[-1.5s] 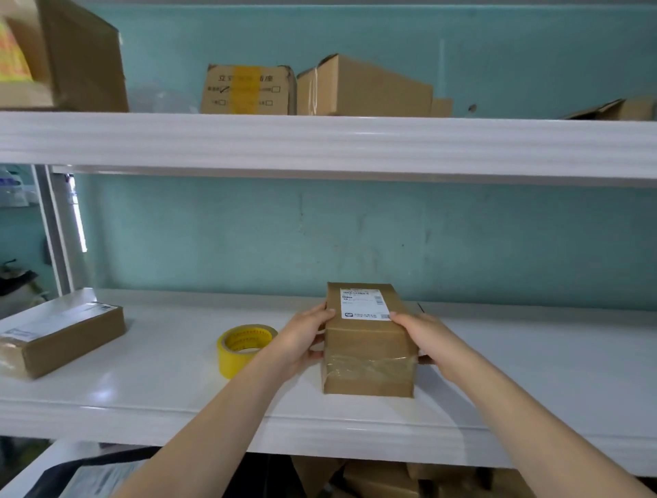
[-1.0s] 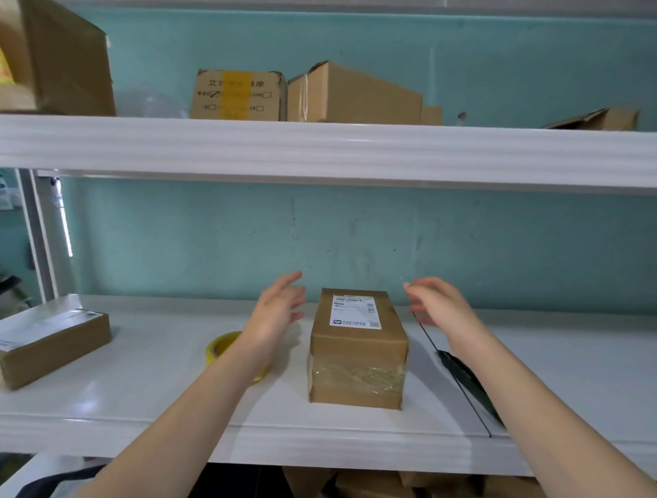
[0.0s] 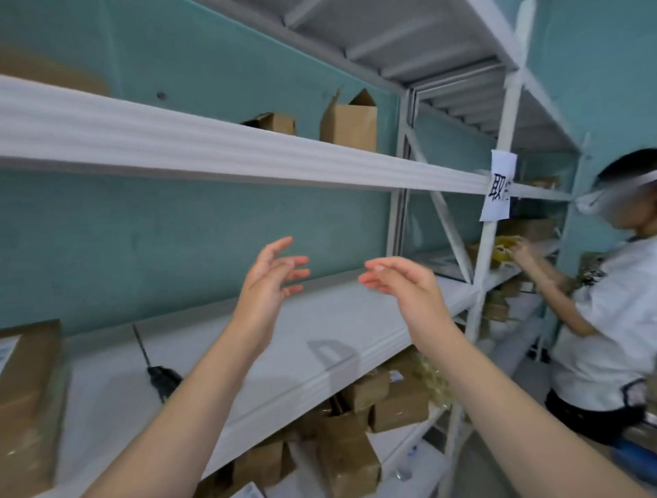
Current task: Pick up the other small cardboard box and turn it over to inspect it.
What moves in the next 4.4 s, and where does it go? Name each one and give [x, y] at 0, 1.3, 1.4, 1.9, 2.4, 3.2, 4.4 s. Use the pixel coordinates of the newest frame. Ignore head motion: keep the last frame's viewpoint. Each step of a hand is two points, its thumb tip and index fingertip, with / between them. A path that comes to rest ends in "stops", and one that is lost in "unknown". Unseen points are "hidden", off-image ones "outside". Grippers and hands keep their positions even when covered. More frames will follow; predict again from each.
small cardboard box: [399, 280] [399, 280] [399, 280] [403, 279] [390, 267] [349, 248] [361, 244]
left hand: [290, 261]/[294, 241] [386, 247]/[390, 243] [393, 250]/[397, 246] [388, 270]/[399, 272] [396, 276]/[383, 270] [357, 276]/[331, 247] [344, 253]/[325, 249]
right hand: [374, 270]/[365, 267] [434, 251]/[429, 251] [431, 254]/[427, 254] [414, 268]/[413, 270] [397, 261]/[392, 258] [351, 254]/[347, 243] [359, 262]/[346, 247]

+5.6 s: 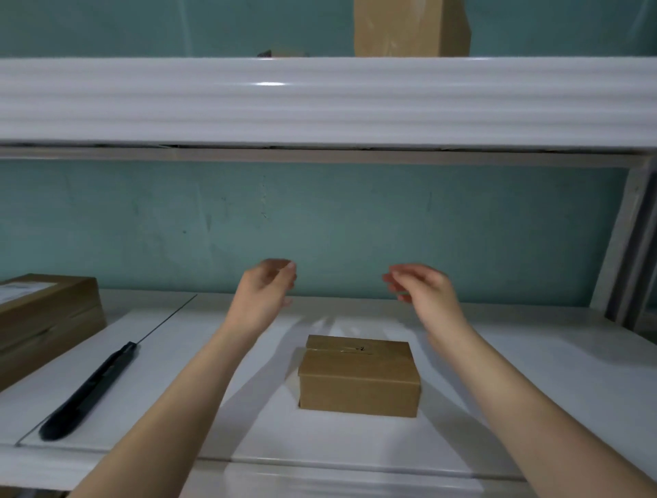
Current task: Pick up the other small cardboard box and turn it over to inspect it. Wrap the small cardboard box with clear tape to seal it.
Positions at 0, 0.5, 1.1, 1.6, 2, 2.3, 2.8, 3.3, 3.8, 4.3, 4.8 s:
yellowish roll of clear tape: hidden outside outside outside outside outside outside outside outside [2, 309] [297, 325]
left hand: [289, 263]/[295, 266] outside unknown
right hand: [394, 272]/[387, 270] [160, 255]/[145, 248] outside outside outside outside outside outside outside outside [275, 377]/[329, 356]

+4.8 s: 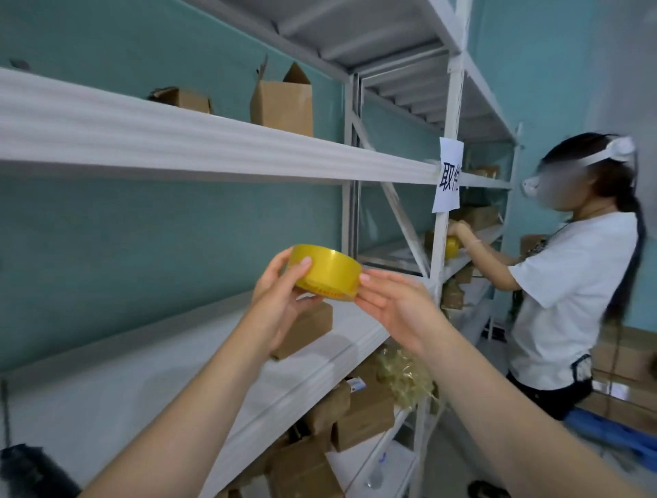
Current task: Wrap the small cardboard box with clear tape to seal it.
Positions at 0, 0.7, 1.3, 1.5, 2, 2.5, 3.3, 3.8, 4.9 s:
yellowish roll of clear tape: [325, 272] [310, 245] [280, 245] [273, 250] [281, 247] [276, 253] [257, 271] [223, 310] [207, 358]
left hand: [311, 262]/[311, 252] [302, 235]/[295, 230] [303, 237]/[277, 227] [300, 241]/[273, 227] [307, 242]/[280, 220] [307, 250]/[281, 230] [293, 266]/[262, 269] [260, 277]/[223, 291] [249, 325]/[226, 330]
right hand: [360, 278]/[355, 273] [348, 252]/[348, 247] [318, 252]/[321, 246] [311, 260]/[307, 255] [324, 250]/[323, 256] [307, 258]/[313, 257] [300, 259]/[309, 260] [304, 262]/[313, 266] [309, 302]/[312, 305]

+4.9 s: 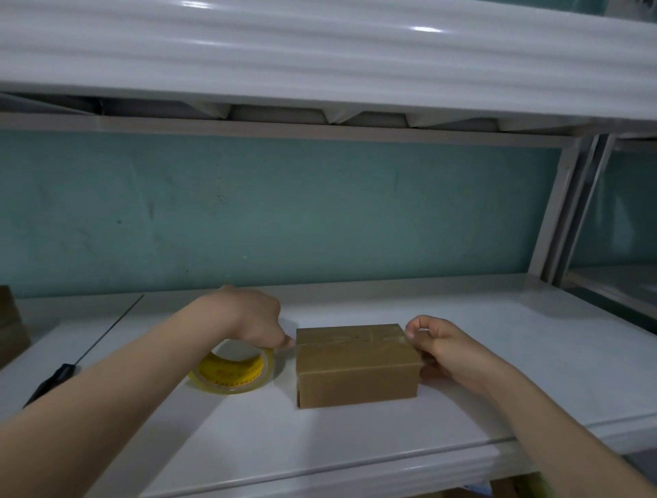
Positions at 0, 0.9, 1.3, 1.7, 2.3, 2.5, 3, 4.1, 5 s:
small cardboard box: [357, 365] [357, 365] [350, 356] [363, 345] [335, 354] [341, 356] [343, 364] [346, 348] [356, 377]
yellowish roll of clear tape: [232, 358] [250, 359] [238, 360] [253, 336] [254, 355] [267, 353] [270, 351] [201, 366] [235, 377]
left hand: [292, 336]/[256, 334] [300, 347]/[272, 338] [301, 328]/[264, 339] [240, 290]/[233, 329] [296, 293]/[255, 328] [311, 292]/[270, 327] [305, 288]/[276, 324] [260, 311]/[211, 333] [299, 351]/[256, 361]
right hand: [403, 333]/[405, 340] [352, 330]/[352, 281] [319, 394]/[306, 303] [327, 376]/[323, 278] [321, 361]/[329, 287] [328, 360]/[320, 312] [296, 376]/[297, 288] [375, 373]/[373, 274] [330, 422]/[332, 314]

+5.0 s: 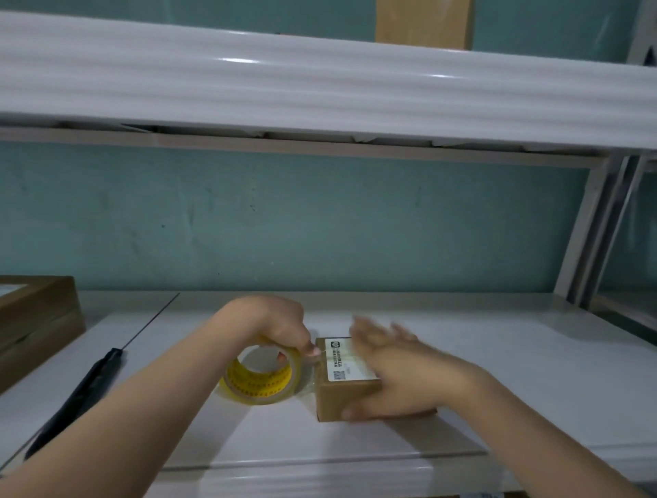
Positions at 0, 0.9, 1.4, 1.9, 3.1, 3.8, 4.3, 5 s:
small cardboard box: [373, 378] [375, 340] [365, 361] [368, 370] [349, 356] [361, 383] [343, 386] [343, 386]
yellowish roll of clear tape: [262, 369] [236, 342] [289, 377] [296, 378] [234, 377] [235, 374] stops
black utility knife: [77, 400] [77, 400] [77, 400] [77, 400] [77, 400] [77, 400] [77, 400] [58, 410]
left hand: [320, 351]/[281, 356] [296, 299]/[251, 310] [338, 316]/[296, 348] [346, 312]/[305, 350] [292, 329]/[248, 353] [318, 354]/[263, 348] [303, 330]/[279, 331] [250, 277]/[229, 300]
right hand: [347, 416]/[352, 318] [347, 374]/[343, 282] [364, 367]/[357, 302] [342, 368]/[335, 276] [369, 376]/[382, 285] [387, 413]/[387, 333] [310, 420]/[315, 321] [285, 350]/[302, 285]

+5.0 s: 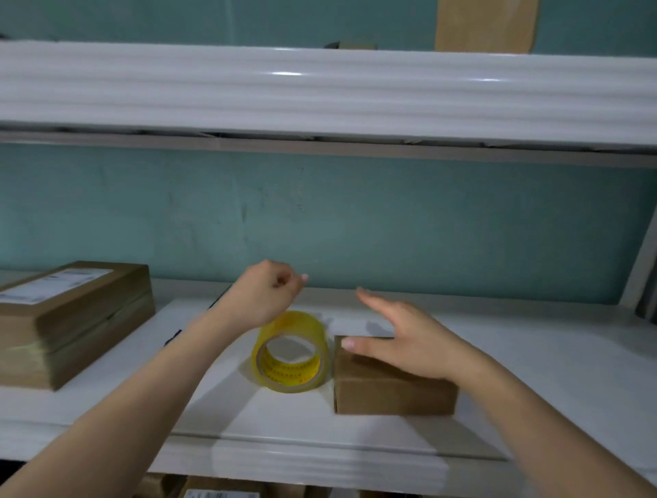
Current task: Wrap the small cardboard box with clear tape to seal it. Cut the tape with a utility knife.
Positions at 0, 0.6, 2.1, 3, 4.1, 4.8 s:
yellowish roll of clear tape: [291, 352] [291, 352] [291, 352] [277, 356] [257, 350] [197, 337]
black utility knife: [151, 374] [144, 380] [493, 321] [367, 358] [375, 337] [485, 382]
left hand: [305, 272]/[284, 292] [176, 383]/[120, 404] [401, 294]/[374, 283] [255, 337]/[305, 329] [237, 350]/[264, 323] [178, 323]/[191, 313]
right hand: [339, 341]/[353, 282] [248, 311]/[248, 296] [461, 289]/[463, 293] [339, 353]/[342, 355] [344, 336]/[342, 343] [457, 364]/[467, 361]

